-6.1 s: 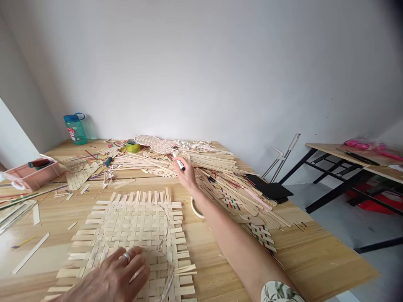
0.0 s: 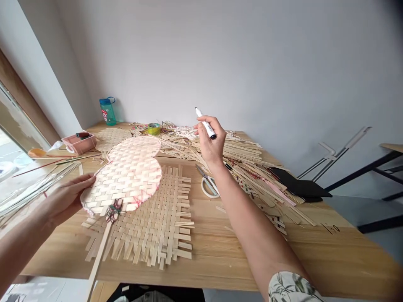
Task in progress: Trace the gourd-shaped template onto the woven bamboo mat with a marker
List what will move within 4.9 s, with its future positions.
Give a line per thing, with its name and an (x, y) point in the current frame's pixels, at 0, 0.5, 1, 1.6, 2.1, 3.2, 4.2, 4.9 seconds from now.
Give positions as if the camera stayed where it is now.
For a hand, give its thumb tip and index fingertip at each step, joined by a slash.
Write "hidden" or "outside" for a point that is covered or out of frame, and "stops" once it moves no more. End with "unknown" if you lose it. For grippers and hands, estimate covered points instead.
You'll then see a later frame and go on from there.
white marker with black cap: (206, 124) (207, 124) (199, 133) (183, 154) stops
gourd-shaped woven fan template: (127, 174) hidden hidden (156, 182) (157, 182) (158, 180) stops
right hand: (199, 124)/(197, 122) (201, 122)/(199, 121) (194, 133)/(192, 132) (181, 157)/(177, 153) (180, 159)/(175, 154) (183, 159)/(177, 155) stops

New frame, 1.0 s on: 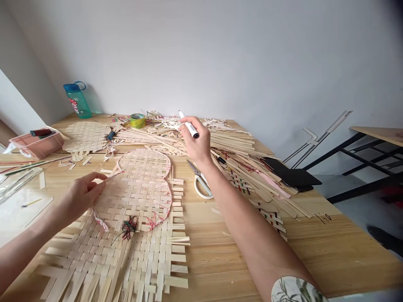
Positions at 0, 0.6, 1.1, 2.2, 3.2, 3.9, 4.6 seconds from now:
white marker with black cap: (189, 126) (172, 150) stops
right hand: (182, 126)/(180, 125) (169, 154)/(165, 150) (168, 156)/(162, 151) (172, 156)/(165, 152) stops

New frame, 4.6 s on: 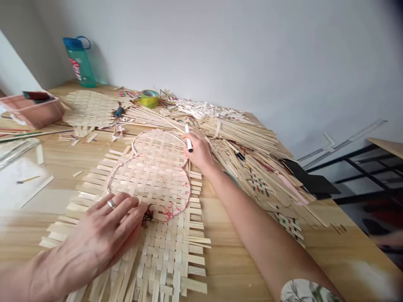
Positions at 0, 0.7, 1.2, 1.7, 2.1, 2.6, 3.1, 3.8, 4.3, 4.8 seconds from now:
white marker with black cap: (188, 138) (190, 137) (190, 138) (189, 142) (189, 141) (189, 141) (189, 141) (190, 140) (188, 139) (207, 126)
left hand: (139, 220)/(150, 213) (147, 236)/(155, 229) (136, 233)/(149, 230) (128, 242)/(139, 242) (128, 243)/(137, 241) (124, 242)/(134, 237) (135, 228)/(138, 230) (150, 215)/(160, 192) (149, 213)/(160, 192) (151, 211)/(159, 192)
right hand: (189, 146)/(181, 140) (190, 146)/(182, 139) (190, 147)/(181, 139) (188, 148)/(181, 142) (188, 148)/(181, 143) (188, 148)/(182, 142) (189, 148)/(181, 142) (188, 147)/(181, 141) (187, 145)/(180, 140) (193, 122)/(192, 126)

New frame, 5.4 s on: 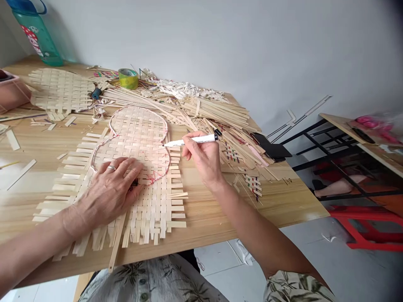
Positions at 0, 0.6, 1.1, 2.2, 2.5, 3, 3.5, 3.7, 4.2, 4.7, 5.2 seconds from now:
white marker with black cap: (192, 140) (192, 148) (187, 149) (185, 137) (184, 136) (182, 139) (181, 140) (181, 140) (182, 140) (183, 141) (184, 143)
left hand: (142, 183)/(144, 169) (125, 177)/(138, 169) (126, 178)/(137, 169) (126, 178)/(143, 164) (123, 181)/(142, 162) (123, 187)/(143, 163) (124, 182)/(143, 163) (124, 181)/(143, 162) (124, 182)/(144, 163) (124, 182)/(144, 163) (128, 181)/(144, 164)
right hand: (184, 136)/(184, 141) (182, 146)/(187, 147) (178, 148)/(182, 149) (181, 136)/(182, 140) (180, 135)/(181, 138) (177, 138)/(179, 141) (177, 139)/(177, 142) (176, 140)/(177, 142) (177, 140)/(179, 143) stops

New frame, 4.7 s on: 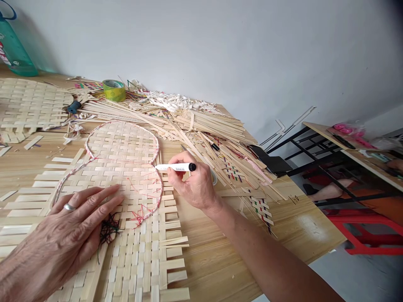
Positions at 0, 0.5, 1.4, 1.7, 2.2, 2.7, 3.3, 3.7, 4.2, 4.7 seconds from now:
white marker with black cap: (176, 167) (178, 170) (182, 177) (183, 179) (184, 182) (184, 185) (185, 190) (185, 194) (185, 198) (186, 203)
right hand: (170, 167)/(171, 171) (172, 170)/(175, 174) (175, 177)/(178, 180) (176, 178)/(178, 182) (177, 180)/(178, 186) (178, 182)/(179, 189) (179, 189)/(179, 195) (177, 192)/(179, 198) (178, 195)/(180, 203) (177, 200)/(179, 210)

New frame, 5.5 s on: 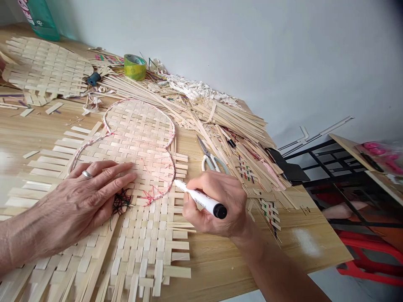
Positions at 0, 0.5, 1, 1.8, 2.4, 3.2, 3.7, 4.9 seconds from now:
white marker with black cap: (201, 198) (196, 206) (196, 211) (200, 204) (199, 203) (198, 216) (197, 225) (193, 197)
right hand: (190, 190)/(192, 200) (193, 196)/(188, 206) (191, 201)/(187, 211) (191, 196)/(188, 204) (190, 195)/(189, 204) (188, 207)/(187, 216) (188, 214)/(185, 225) (181, 198)/(185, 203)

